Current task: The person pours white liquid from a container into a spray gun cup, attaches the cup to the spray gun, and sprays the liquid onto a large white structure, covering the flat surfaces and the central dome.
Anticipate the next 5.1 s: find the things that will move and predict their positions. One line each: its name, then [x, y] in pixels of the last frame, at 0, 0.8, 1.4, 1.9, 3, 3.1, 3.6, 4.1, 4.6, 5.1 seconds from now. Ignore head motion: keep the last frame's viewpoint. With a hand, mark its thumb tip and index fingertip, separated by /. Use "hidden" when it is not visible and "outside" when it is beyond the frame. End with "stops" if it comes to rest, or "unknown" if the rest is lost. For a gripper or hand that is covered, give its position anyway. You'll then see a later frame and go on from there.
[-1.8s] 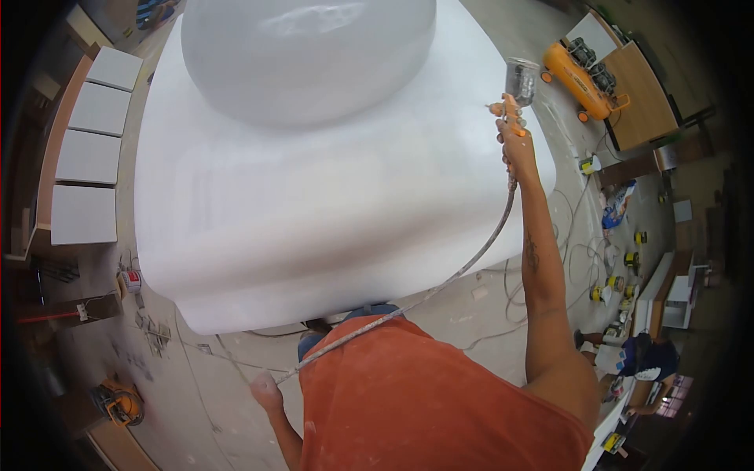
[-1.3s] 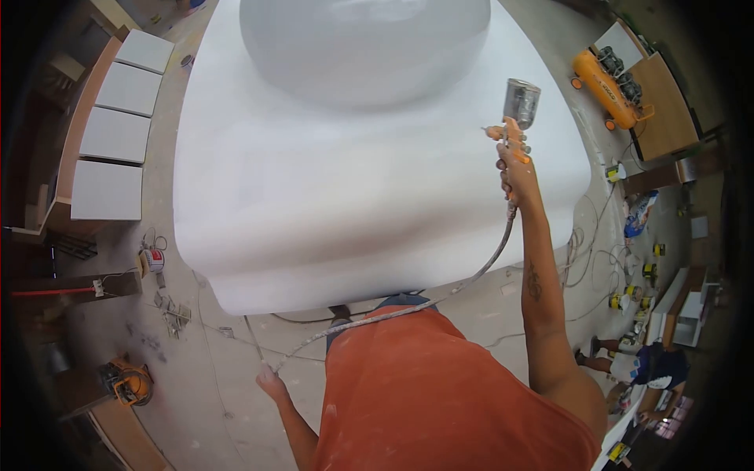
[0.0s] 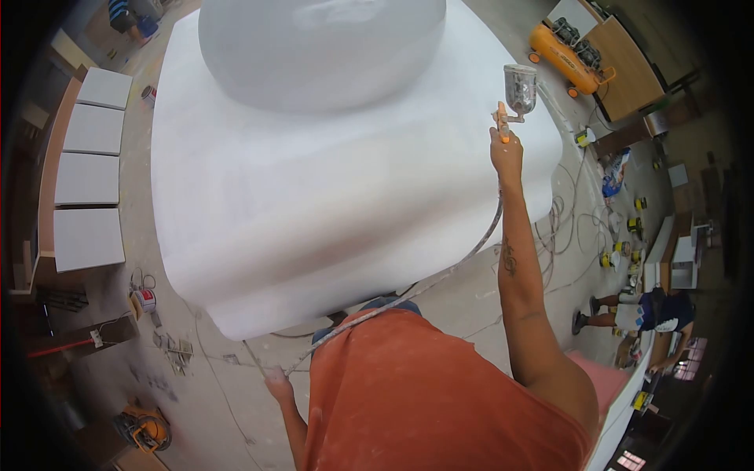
orange spray gun with metal cup: [504, 117] [317, 174] [509, 117] [408, 149] [518, 128] [511, 131] [324, 209] [459, 165] [538, 140] [381, 201]
paint-stained air hose: [403, 299] [334, 340] [415, 299] [367, 323] [420, 300] [417, 302] [332, 345] [388, 319] [441, 301] [366, 333]
left hand: [279, 366]/[279, 372] [242, 401]/[253, 410] [284, 364]/[290, 372] [262, 382]/[269, 389] [306, 363]/[305, 368] [304, 366]/[305, 370] [256, 394]/[260, 396] [283, 374]/[286, 375] [325, 361]/[324, 359] [294, 385]/[296, 390]
right hand: [491, 130]/[494, 142] [313, 204]/[327, 214] [496, 133]/[499, 145] [401, 177]/[409, 189] [510, 143]/[512, 151] [503, 148]/[505, 156] [327, 240]/[342, 250] [450, 190]/[454, 206] [528, 153]/[529, 161] [384, 232]/[392, 240]

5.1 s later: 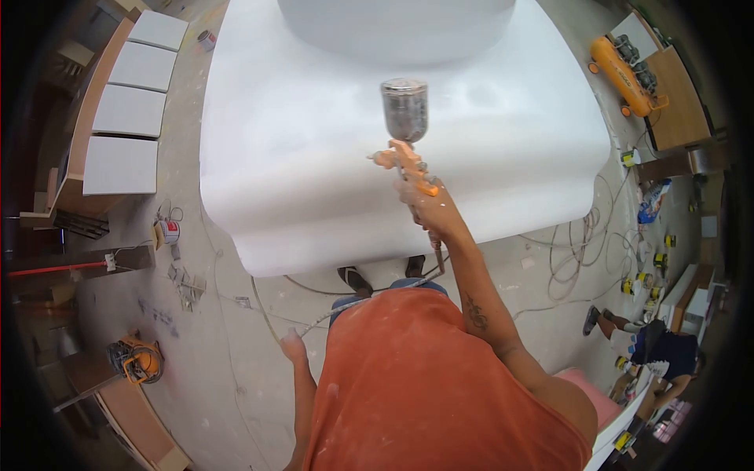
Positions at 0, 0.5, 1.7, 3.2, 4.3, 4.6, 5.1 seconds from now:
orange spray gun with metal cup: [405, 153] [495, 153] [386, 167] [396, 182] [521, 182] [405, 202] [522, 195]
paint-stained air hose: [375, 292] [407, 286] [361, 299] [361, 300] [411, 287] [368, 302] [408, 289]
left hand: [292, 329]/[294, 334] [303, 324]/[303, 327] [281, 340]/[283, 341] [276, 334]/[276, 334] [301, 317]/[300, 319] [277, 329]/[279, 336] [295, 317]/[296, 319]
right hand: [403, 183]/[409, 192] [481, 176]/[479, 185] [381, 200]/[392, 214] [394, 215]/[402, 228] [507, 204]/[506, 211] [400, 235]/[406, 246] [503, 216]/[505, 226]

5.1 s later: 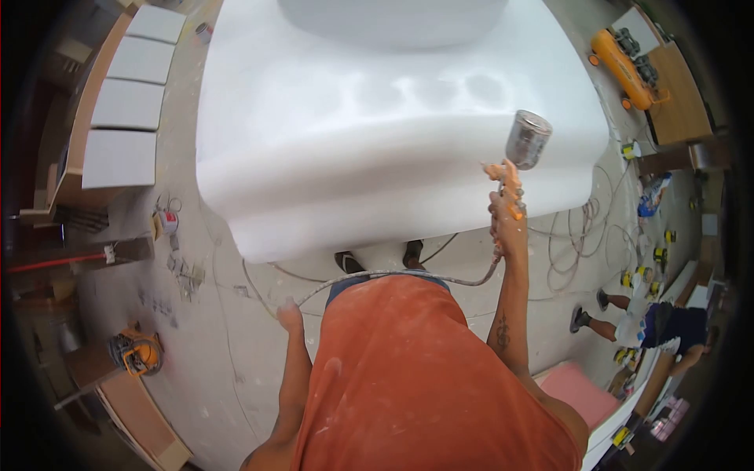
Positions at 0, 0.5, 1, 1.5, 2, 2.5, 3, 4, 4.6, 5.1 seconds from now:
orange spray gun with metal cup: [510, 173] [579, 170] [365, 190] [303, 202] [479, 199] [470, 299] [339, 337] [227, 349] [164, 332] [139, 311]
paint-stained air hose: [401, 273] [443, 268] [349, 283] [325, 292] [379, 286] [380, 283] [321, 306] [256, 303] [213, 281] [216, 233]
left hand: [288, 301]/[289, 303] [314, 286]/[314, 290] [271, 312]/[272, 313] [264, 323]/[266, 324] [270, 303]/[270, 303] [287, 295]/[284, 298] [281, 346]/[279, 341] [245, 338]/[245, 331] [217, 335]/[218, 327] [206, 314]/[208, 305]
right hand: [491, 194]/[493, 205] [563, 181]/[560, 190] [360, 219]/[364, 220] [299, 231]/[308, 236] [454, 216]/[455, 226] [443, 307]/[444, 303] [332, 359]/[330, 346] [227, 365]/[226, 353] [167, 347]/[171, 341] [140, 325]/[145, 320]

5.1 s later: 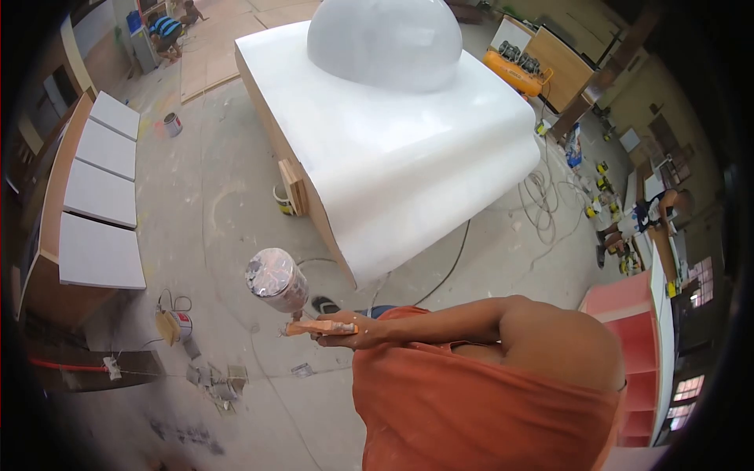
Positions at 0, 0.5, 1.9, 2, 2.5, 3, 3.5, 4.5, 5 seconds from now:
orange spray gun with metal cup: [309, 324] [298, 291] [575, 204] [578, 187] [581, 127] [561, 116] [564, 112] [561, 119] [554, 113]
paint-stained air hose: [316, 260] [447, 277] [481, 271] [496, 256] [516, 252] [527, 222] [535, 209] stops
left hand: [325, 365]/[318, 358] [299, 338]/[292, 329] [462, 285]/[452, 274] [481, 264]/[478, 247] [467, 264]/[460, 266] [515, 262]/[509, 271] [520, 243]/[514, 251] [521, 239]/[516, 247] [520, 236]/[516, 243]
right hand: [319, 344]/[318, 338] [306, 316]/[302, 309] [575, 213]/[569, 212] [579, 196]/[572, 195] [580, 135]/[577, 140] [558, 123]/[560, 128] [562, 117]/[561, 124] [559, 124]/[559, 130] [556, 120]/[557, 126]

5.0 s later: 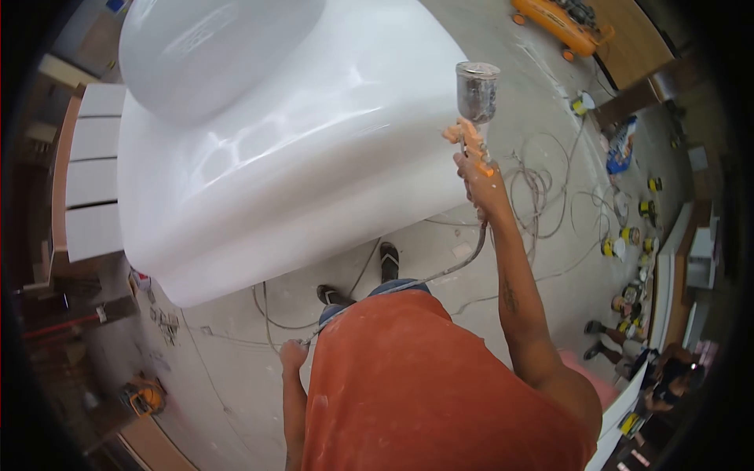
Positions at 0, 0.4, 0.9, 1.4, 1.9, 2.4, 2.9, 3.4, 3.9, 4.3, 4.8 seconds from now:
orange spray gun with metal cup: [469, 131] [455, 111] [518, 87] [432, 101] [481, 74] [427, 78] [468, 58] [419, 54] [460, 43] [434, 40] [407, 37]
paint-stained air hose: [406, 286] [409, 283] [430, 271] [410, 279] [418, 272] [412, 272] [422, 261] [418, 259] [425, 249] [423, 247] [406, 250]
left hand: [307, 340]/[302, 344] [309, 344]/[304, 348] [326, 334]/[314, 331] [322, 341]/[313, 341] [320, 335]/[312, 339] [326, 334]/[316, 339] [329, 335]/[318, 343] [329, 337]/[320, 348] [331, 338]/[324, 343] [329, 335]/[323, 341] [319, 342]/[314, 347]
right hand: [460, 158]/[464, 172] [445, 138]/[455, 153] [508, 102]/[513, 108] [426, 123]/[435, 135] [470, 91]/[478, 102] [424, 100]/[433, 110] [461, 74]/[468, 84] [416, 74]/[424, 82] [450, 59]/[456, 68] [428, 58]/[435, 66] [400, 56]/[410, 67]

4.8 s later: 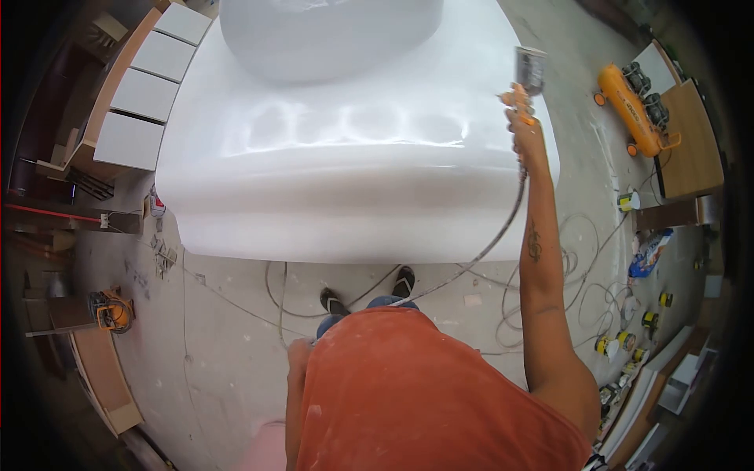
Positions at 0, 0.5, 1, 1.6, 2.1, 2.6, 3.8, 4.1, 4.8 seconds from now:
orange spray gun with metal cup: [521, 98] [526, 245] [204, 279] [129, 262] [110, 208] [109, 165] [178, 74] [185, 67] [177, 82]
paint-stained air hose: [436, 287] [387, 305] [243, 320] [164, 294] [121, 245] [143, 199] [160, 118] [167, 121] [173, 117]
left hand: [322, 342]/[314, 344] [286, 335]/[279, 334] [208, 371]/[206, 375] [139, 304]/[138, 310] [95, 227]/[97, 227] [118, 185]/[119, 188] [135, 83]/[135, 87] [150, 87]/[146, 94] [163, 71]/[162, 75]
right hand: [508, 112]/[512, 126] [498, 246]/[496, 240] [202, 299]/[205, 297] [129, 274]/[133, 270] [106, 221]/[111, 218] [106, 172]/[112, 168] [175, 78]/[175, 84] [180, 71]/[181, 78] [175, 82]/[176, 89]

